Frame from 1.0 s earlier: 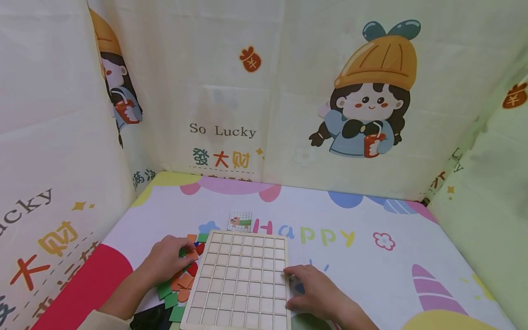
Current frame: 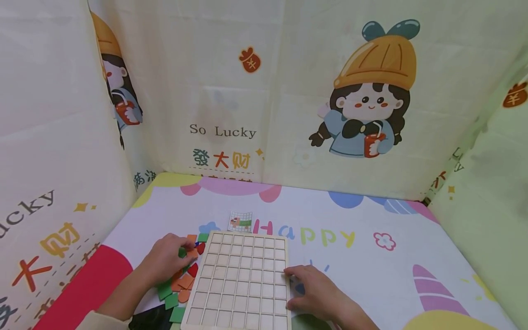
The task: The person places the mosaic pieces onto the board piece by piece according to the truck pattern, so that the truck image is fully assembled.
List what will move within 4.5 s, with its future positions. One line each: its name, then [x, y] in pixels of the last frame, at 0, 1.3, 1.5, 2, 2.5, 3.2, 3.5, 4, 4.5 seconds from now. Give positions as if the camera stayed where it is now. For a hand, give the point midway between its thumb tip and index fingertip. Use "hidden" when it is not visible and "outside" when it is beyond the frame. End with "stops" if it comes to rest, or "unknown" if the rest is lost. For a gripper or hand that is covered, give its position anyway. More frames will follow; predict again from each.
orange square mosaic tile: [192, 254] [204, 276] [205, 280] stops
left hand: [193, 259] [206, 285] [207, 287] [206, 292] [207, 291] [206, 293] [205, 293] [200, 278] [193, 252]

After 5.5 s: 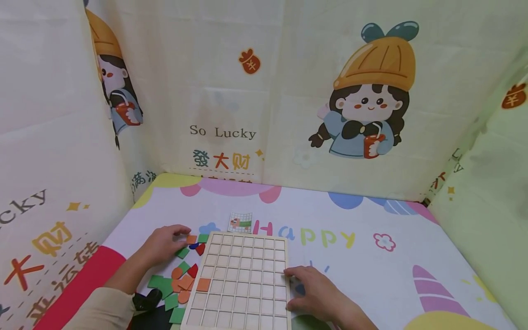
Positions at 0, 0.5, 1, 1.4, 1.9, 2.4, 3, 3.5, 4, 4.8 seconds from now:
orange square mosaic tile: [191, 239] [191, 239] [190, 238] [193, 237] [201, 246] [205, 257] [210, 269] [212, 276] [215, 281] [217, 285]
left hand: [187, 241] [188, 242] [187, 240] [191, 241] [198, 250] [202, 263] [208, 277] [213, 282] [216, 287] [217, 290]

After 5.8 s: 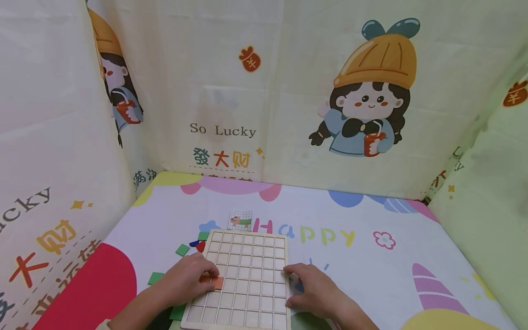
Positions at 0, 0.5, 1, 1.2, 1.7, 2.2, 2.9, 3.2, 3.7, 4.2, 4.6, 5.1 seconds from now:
orange square mosaic tile: [187, 280] [187, 280] [187, 280] [187, 280] [187, 280] [187, 280] [188, 280] [188, 278] [188, 277] [192, 273] [199, 272] [209, 272]
left hand: [217, 288] [216, 288] [206, 276] [202, 272] [187, 279] [190, 285] [189, 287] [189, 285] [189, 285] [194, 279] [200, 279] [210, 280]

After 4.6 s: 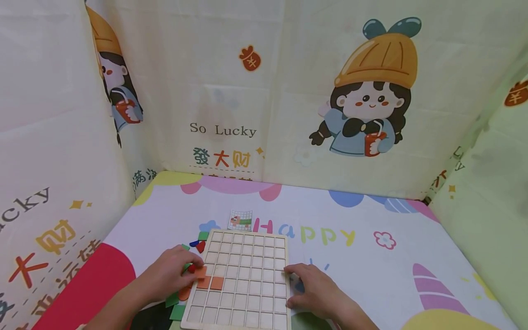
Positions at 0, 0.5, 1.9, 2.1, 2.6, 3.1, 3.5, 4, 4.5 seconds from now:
orange square mosaic tile: [200, 272] [209, 273] [227, 283] stops
left hand: [200, 279] [210, 280] [229, 287] stops

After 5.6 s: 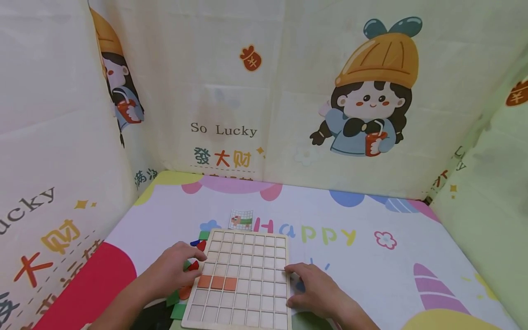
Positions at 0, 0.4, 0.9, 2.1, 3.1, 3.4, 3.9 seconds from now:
orange square mosaic tile: hidden [187, 281] [187, 281] [189, 280] [189, 280] [189, 277] [193, 273]
left hand: [202, 274] [190, 276] [180, 284] [188, 286] [189, 287] [189, 286] [194, 280]

